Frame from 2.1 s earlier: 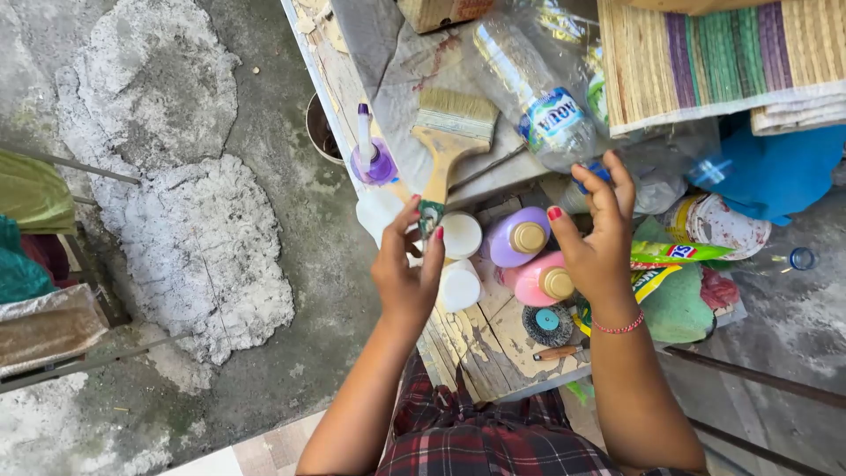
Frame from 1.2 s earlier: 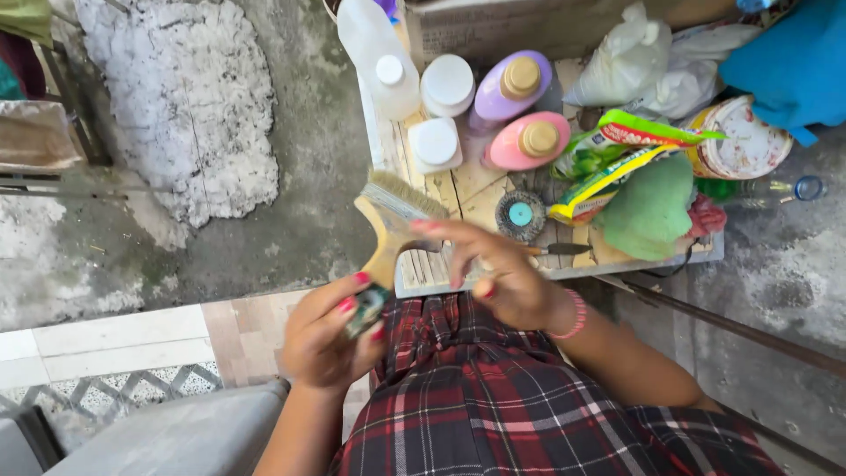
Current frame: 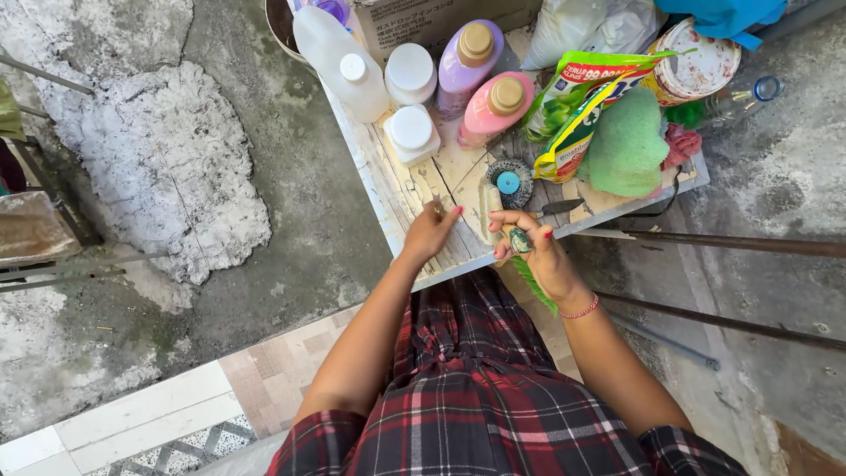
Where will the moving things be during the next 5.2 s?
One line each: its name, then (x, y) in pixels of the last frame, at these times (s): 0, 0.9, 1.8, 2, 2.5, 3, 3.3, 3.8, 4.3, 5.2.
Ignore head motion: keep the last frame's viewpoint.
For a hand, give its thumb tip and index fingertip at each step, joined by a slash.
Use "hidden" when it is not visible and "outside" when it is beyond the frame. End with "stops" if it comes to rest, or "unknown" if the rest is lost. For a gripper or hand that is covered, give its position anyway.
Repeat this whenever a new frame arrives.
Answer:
wooden-handled paintbrush: (500, 221) (471, 217) (431, 204) (359, 238) (393, 243) (383, 232) (361, 205) (388, 251) (427, 260) (434, 228)
thin dry twig: (426, 192) (369, 249) hidden hidden hidden hidden hidden hidden hidden hidden
left hand: (457, 208)/(437, 204) (365, 291)/(335, 286) (431, 207)/(423, 199) (368, 235)/(358, 229) (392, 244)/(383, 237) (383, 231)/(374, 224) (366, 210)/(358, 202) (381, 247)/(381, 241) (421, 265)/(414, 283) (279, 141)/(274, 120)
right hand: (550, 228)/(493, 218) (504, 225)/(460, 230) (493, 236)/(483, 189) (480, 239)/(476, 190) (475, 228)/(476, 188) (472, 231)/(473, 193) (473, 230)/(473, 194) (477, 230)/(475, 192) (475, 233)/(470, 197) (294, 113)/(318, 76)

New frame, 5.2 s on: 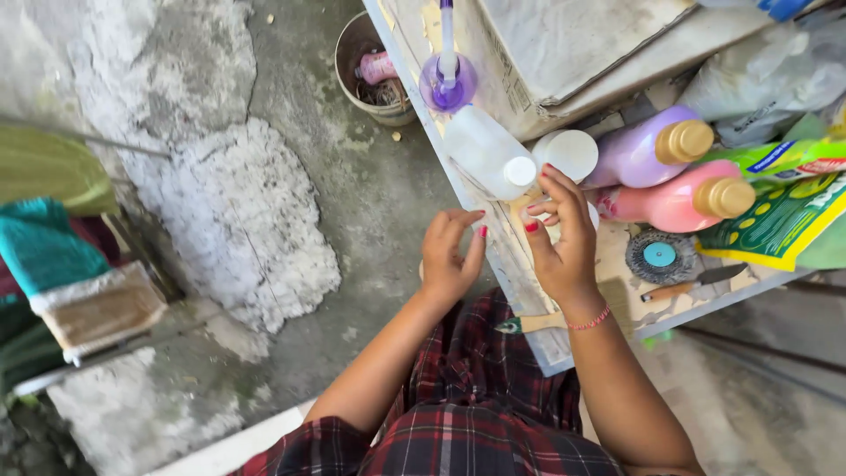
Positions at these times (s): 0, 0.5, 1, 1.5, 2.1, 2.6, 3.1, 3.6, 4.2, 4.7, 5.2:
translucent white plastic jug: (489, 156) (487, 135) (503, 135) (493, 123) (492, 131) stops
round purple spray bottle: (448, 81) (448, 81) (448, 81) (460, 67) (455, 102) (576, 258) (561, 280) (552, 296) (553, 324) (553, 278) (555, 279)
white and purple trigger spray head: (447, 29) (447, 29) (447, 29) (467, 13) (396, 47) (578, 211) (607, 242) (625, 282) (646, 294) (651, 268) (643, 264)
left hand: (479, 235)/(479, 216) (461, 155)/(442, 118) (455, 103)/(442, 66) (467, 42)/(462, 15) (405, 54)/(417, 46) (569, 299)/(597, 202) (594, 326)/(578, 234) (567, 327)/(588, 272) (582, 314)/(590, 274) (585, 320)/(574, 253) (576, 312)/(596, 277)
right hand: (526, 218)/(543, 176) (510, 144)/(522, 116) (529, 134)/(536, 109) (503, 124)/(532, 97) (517, 84)/(552, 62) (687, 251)/(638, 207) (688, 295)/(662, 256) (629, 321)/(631, 260) (691, 307)/(628, 265) (678, 279)/(650, 246) (673, 269)/(673, 237)

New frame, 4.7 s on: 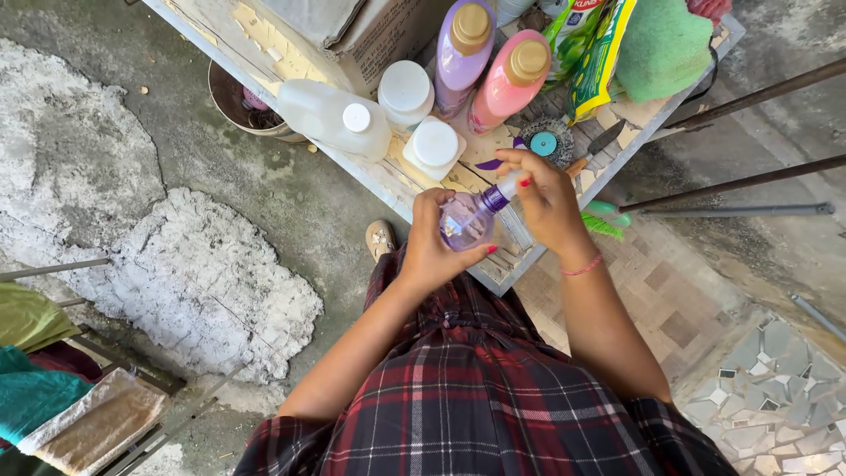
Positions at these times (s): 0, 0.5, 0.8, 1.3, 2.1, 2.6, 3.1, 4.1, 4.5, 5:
round purple spray bottle: (465, 222) (475, 222) (481, 227) (481, 240) (467, 219) (494, 250) (477, 230) (484, 264) (485, 260) (500, 230)
white and purple trigger spray head: (510, 173) (520, 171) (527, 178) (524, 184) (516, 181) (537, 197) (502, 160) (550, 201) (546, 200) (562, 186)
left hand: (490, 248)/(449, 192) (487, 244)/(476, 205) (494, 249)/(485, 208) (484, 251)/(478, 206) (486, 243)/(454, 188) (490, 248)/(496, 219) (486, 245)/(475, 203) (457, 232)/(508, 241) (474, 266)/(499, 228) (511, 260)/(494, 198)
right hand: (520, 173)/(507, 152) (535, 164)/(536, 134) (538, 143)/(553, 121) (555, 192)/(547, 119) (509, 167)/(518, 127) (551, 217)/(519, 150) (589, 178)/(541, 123) (689, 179)/(563, 183) (669, 190)/(555, 182) (678, 175)/(575, 161)

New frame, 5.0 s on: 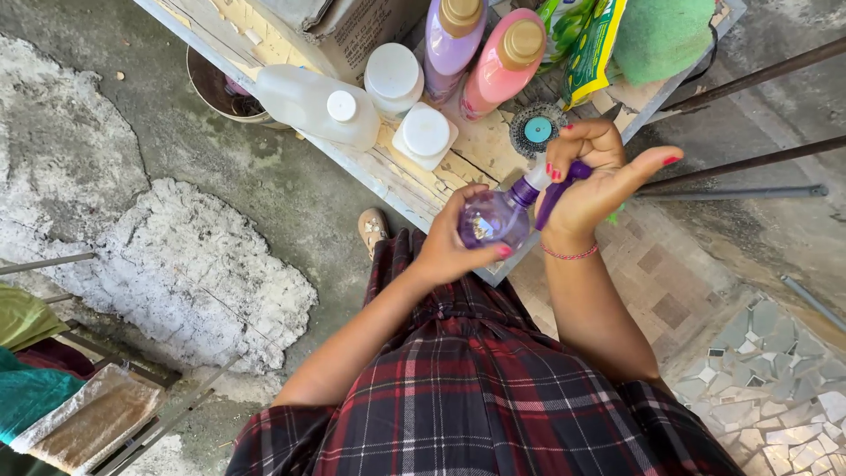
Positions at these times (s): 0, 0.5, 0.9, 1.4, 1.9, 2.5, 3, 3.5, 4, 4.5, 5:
round purple spray bottle: (493, 222) (480, 215) (480, 248) (498, 228) (503, 229) (487, 251) (498, 248) (475, 227) (506, 246) (497, 222) (498, 208)
white and purple trigger spray head: (555, 176) (520, 186) (538, 182) (552, 172) (564, 177) (554, 181) (571, 182) (519, 161) (544, 172) (516, 138) (532, 178)
left hand: (505, 252)/(486, 188) (507, 262)/(460, 179) (452, 226)/(496, 222) (510, 243)/(504, 199) (474, 213)/(487, 183) (460, 227)/(524, 216) (494, 249)/(518, 217) (494, 246)/(479, 196) (518, 258)/(516, 213) (516, 240)/(496, 185) (519, 238)/(490, 166)
right hand: (674, 163)/(568, 149) (605, 163)/(526, 151) (663, 137)/(559, 165) (665, 139)/(567, 155) (710, 150)/(585, 170) (695, 129)/(586, 173) (721, 152)/(600, 183) (609, 153)/(552, 128) (637, 194)/(547, 168) (663, 157)/(623, 88) (632, 141)/(558, 115)

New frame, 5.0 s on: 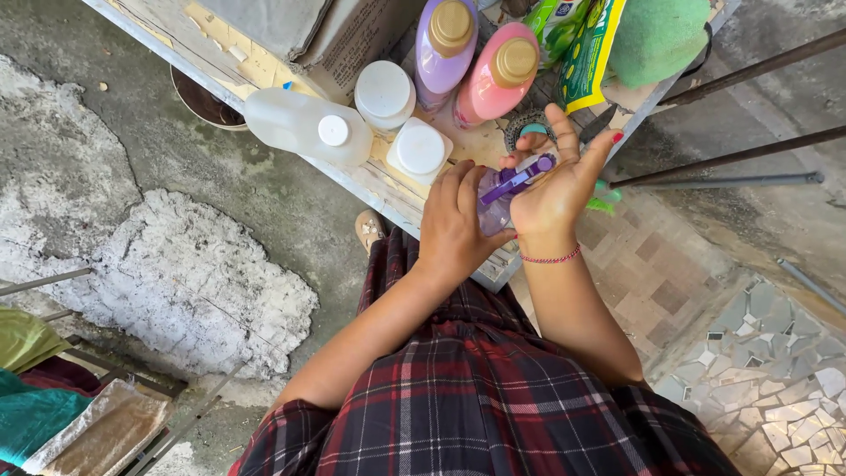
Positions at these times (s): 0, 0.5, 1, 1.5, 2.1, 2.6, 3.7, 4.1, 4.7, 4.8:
round purple spray bottle: (490, 208) (503, 219) (508, 213) (499, 210) (496, 233) (471, 206) (441, 216) stops
white and purple trigger spray head: (524, 176) (559, 199) (579, 194) (561, 192) (581, 194) (535, 201) (531, 185) (574, 144) (495, 162) (494, 161)
left hand: (513, 236)/(480, 166) (515, 249)/(499, 177) (516, 251)/(497, 172) (513, 244)/(490, 172) (484, 259)/(498, 200) (474, 236)/(452, 176) (449, 241)/(418, 194) stops
right hand: (623, 135)/(548, 110) (646, 126)/(525, 114) (666, 149)/(569, 118) (664, 139)/(555, 107) (672, 125)/(551, 106) (628, 157)/(537, 121) (621, 145)/(539, 120) (653, 152)/(590, 119) (529, 149)/(517, 139) (524, 152)/(521, 139)

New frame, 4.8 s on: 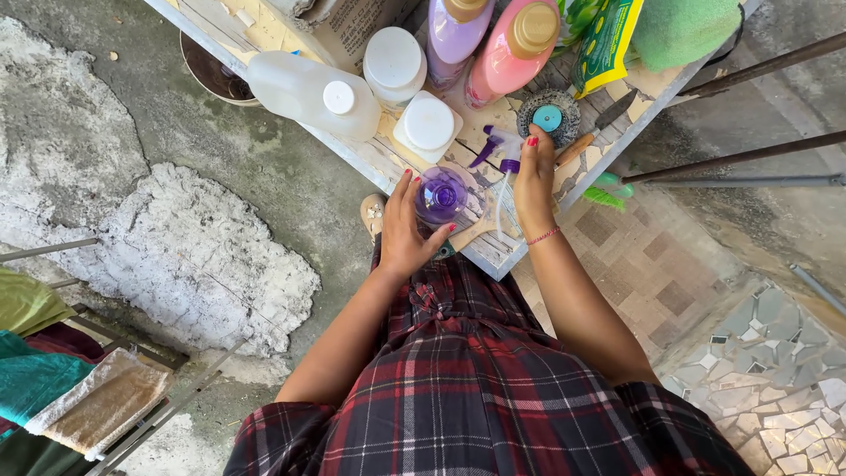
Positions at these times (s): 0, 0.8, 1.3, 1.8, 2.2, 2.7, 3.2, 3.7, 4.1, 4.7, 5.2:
translucent white plastic jug: (313, 97) (313, 97) (346, 130) (337, 159) (349, 167) (352, 180) (354, 188) (349, 193) (340, 212) (355, 191) (353, 220)
round purple spray bottle: (444, 196) (306, 182) stops
white and purple trigger spray head: (501, 145) (357, 127) stops
left hand: (449, 227)/(416, 178) (302, 143)/(239, 103) (314, 146)/(286, 114) (309, 173)/(298, 140) (311, 185)/(293, 158) (321, 196)/(301, 172) (323, 210)/(309, 183) (323, 213)/(305, 187) (317, 224)/(306, 199) (331, 204)/(314, 178) (330, 223)/(317, 200)
right hand: (532, 137)/(530, 124) (384, 129)/(385, 78) (343, 120)/(361, 75) (322, 136)/(336, 80) (313, 169)/(349, 97) (333, 189)/(373, 118) (356, 201)/(387, 127) (350, 205)/(381, 136) (355, 203)/(362, 131) (337, 192)/(371, 126) (404, 167)/(362, 118)

